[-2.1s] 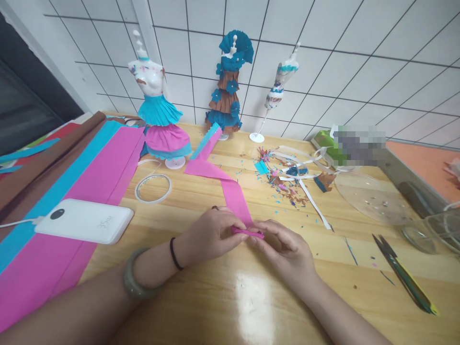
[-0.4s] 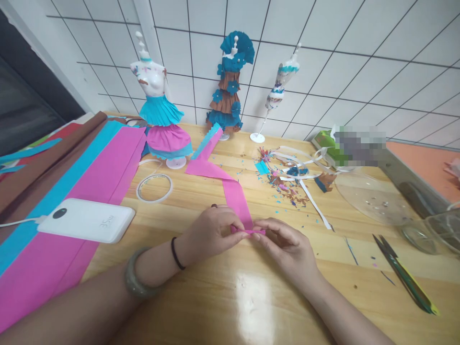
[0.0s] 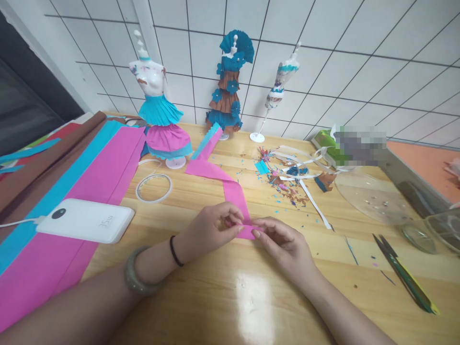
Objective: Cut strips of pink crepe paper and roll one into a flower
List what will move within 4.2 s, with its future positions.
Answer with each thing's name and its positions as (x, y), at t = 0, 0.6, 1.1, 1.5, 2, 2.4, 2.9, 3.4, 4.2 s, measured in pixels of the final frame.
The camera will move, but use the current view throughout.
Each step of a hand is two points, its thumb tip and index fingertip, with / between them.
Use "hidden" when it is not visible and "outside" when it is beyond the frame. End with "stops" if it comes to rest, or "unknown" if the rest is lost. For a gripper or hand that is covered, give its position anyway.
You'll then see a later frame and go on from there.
left hand: (241, 227)/(242, 224) (241, 233)/(246, 228) (241, 226)/(245, 225) (245, 228)/(246, 227) (246, 231)/(247, 235) (243, 227)/(246, 225) (239, 224)/(244, 222) (236, 223)/(245, 223) (244, 236)/(247, 232)
right hand: (255, 234)/(250, 226) (252, 237)/(248, 230) (255, 233)/(250, 228) (256, 232)/(249, 230) (253, 236)/(247, 235) (257, 233)/(252, 229) (259, 232)/(254, 227) (260, 232)/(254, 228) (260, 237)/(252, 238)

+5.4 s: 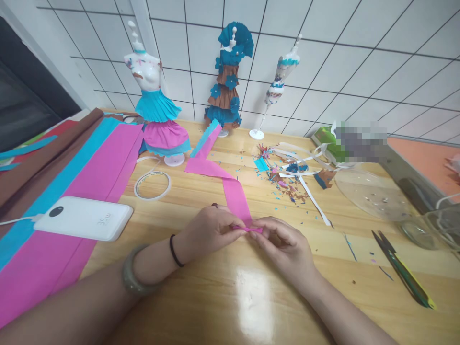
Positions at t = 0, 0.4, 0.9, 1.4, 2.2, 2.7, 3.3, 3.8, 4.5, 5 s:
left hand: (245, 230)/(246, 233) (242, 227)/(243, 230) (237, 222)/(242, 223) (243, 225)/(245, 223) (240, 224)/(243, 222) (245, 231)/(245, 225) (245, 230)/(247, 233) (245, 228)/(246, 226) (238, 224)/(246, 222) (237, 224)/(247, 224)

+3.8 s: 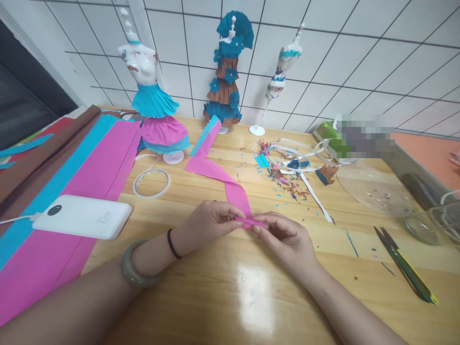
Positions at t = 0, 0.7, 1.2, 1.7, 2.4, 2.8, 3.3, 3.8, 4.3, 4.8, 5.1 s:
left hand: (245, 225)/(247, 223) (238, 221)/(247, 219) (237, 221)/(247, 221) (243, 224)/(242, 219) (248, 231)/(249, 229) (246, 229)/(245, 230) (244, 230)/(248, 229) (244, 229)/(246, 234) (246, 227)/(248, 229) (237, 219)/(244, 218) (238, 219)/(245, 222)

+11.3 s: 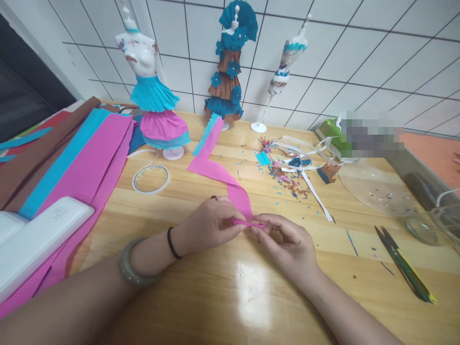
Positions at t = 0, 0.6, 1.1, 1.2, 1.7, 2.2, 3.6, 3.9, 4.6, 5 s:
pink crepe paper strip with blue trim: (231, 184) (231, 184) (230, 184) (230, 184) (230, 183) (230, 184) (227, 181) (227, 182) (223, 180) (221, 179)
left hand: (245, 226)/(250, 226) (240, 216)/(243, 211) (241, 220)/(246, 220) (243, 222)/(247, 219) (244, 220)/(249, 217) (241, 219)/(245, 217) (244, 222)/(247, 221) (244, 221)/(246, 222) (246, 225)/(249, 225) (246, 230)/(250, 227)
right hand: (255, 230)/(252, 220) (258, 226)/(250, 226) (252, 226)/(248, 221) (252, 226)/(248, 221) (252, 225)/(248, 219) (254, 226)/(244, 220) (253, 228)/(246, 223) (254, 227)/(246, 223) (251, 229)/(245, 220) (251, 229)/(243, 223)

